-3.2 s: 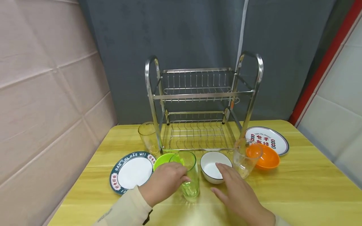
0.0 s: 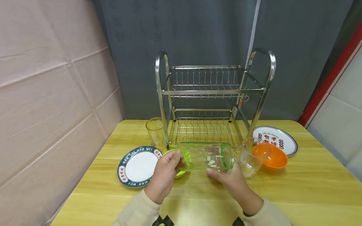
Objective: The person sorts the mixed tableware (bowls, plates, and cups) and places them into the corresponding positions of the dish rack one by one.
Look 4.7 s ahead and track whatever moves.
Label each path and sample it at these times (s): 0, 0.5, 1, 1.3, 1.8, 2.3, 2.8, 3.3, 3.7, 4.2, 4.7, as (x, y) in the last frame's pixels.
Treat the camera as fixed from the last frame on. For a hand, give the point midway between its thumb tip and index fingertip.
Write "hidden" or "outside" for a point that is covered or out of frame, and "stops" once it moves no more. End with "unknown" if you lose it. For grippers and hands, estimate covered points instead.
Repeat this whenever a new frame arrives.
green transparent cup: (205, 157) (206, 155) (206, 154) (204, 152) (202, 150) (201, 146) (200, 139) (199, 130) (197, 129) (194, 127) (190, 126)
left hand: (182, 155) (183, 157) (185, 160) (184, 161) (181, 158) (172, 149) (161, 129) (162, 118) (162, 112) (163, 112) (165, 113)
right hand: (213, 158) (212, 155) (211, 153) (209, 152) (205, 147) (204, 141) (201, 133) (199, 128) (199, 126) (195, 122) (191, 121)

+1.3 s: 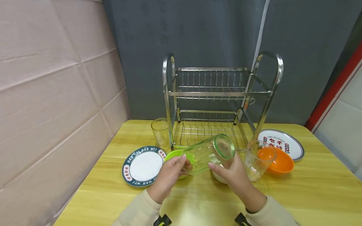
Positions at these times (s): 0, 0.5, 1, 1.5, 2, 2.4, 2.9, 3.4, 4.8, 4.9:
green transparent cup: (209, 154) (207, 151) (205, 147) (204, 140) (203, 132) (202, 130) (198, 128) (195, 127) (187, 130) (187, 130)
left hand: (188, 162) (185, 159) (177, 149) (166, 129) (167, 119) (168, 113) (169, 112) (171, 113) (172, 117) (172, 116)
right hand: (214, 153) (210, 149) (209, 143) (206, 135) (204, 130) (204, 127) (200, 123) (196, 122) (186, 125) (187, 125)

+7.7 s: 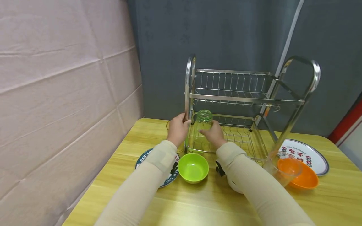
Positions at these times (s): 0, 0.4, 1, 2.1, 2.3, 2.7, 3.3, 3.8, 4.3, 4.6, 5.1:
green transparent cup: (203, 129) (203, 126) (204, 124) (204, 120) (204, 120) (204, 120) (204, 119) (205, 117) stops
right hand: (207, 126) (207, 125) (206, 123) (207, 120) (206, 120) (207, 120) (207, 119) (210, 117) (210, 116) unknown

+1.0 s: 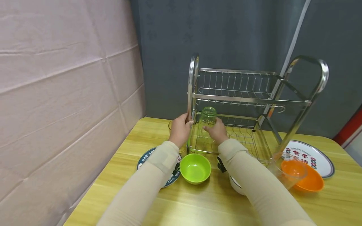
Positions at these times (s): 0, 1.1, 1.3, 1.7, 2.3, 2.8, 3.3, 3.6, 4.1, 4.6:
green transparent cup: (206, 124) (206, 120) (206, 120) (206, 120) (206, 119) (208, 117) stops
right hand: (209, 123) (209, 120) (209, 120) (209, 120) (210, 119) (213, 117) (212, 116) unknown

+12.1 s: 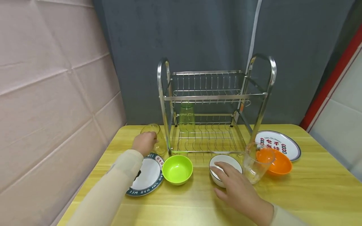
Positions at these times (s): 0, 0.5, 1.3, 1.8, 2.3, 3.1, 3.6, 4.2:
yellow transparent cup: (155, 139) (153, 140) (146, 139) (143, 141) (147, 145) (166, 154) (176, 154) (188, 152)
left hand: (156, 143) (152, 143) (141, 142) (135, 146) (136, 152) (150, 161) (159, 161) (171, 157)
right hand: (213, 180) (213, 180) (212, 180) (212, 179) (211, 179) (211, 172) (209, 167) (206, 164)

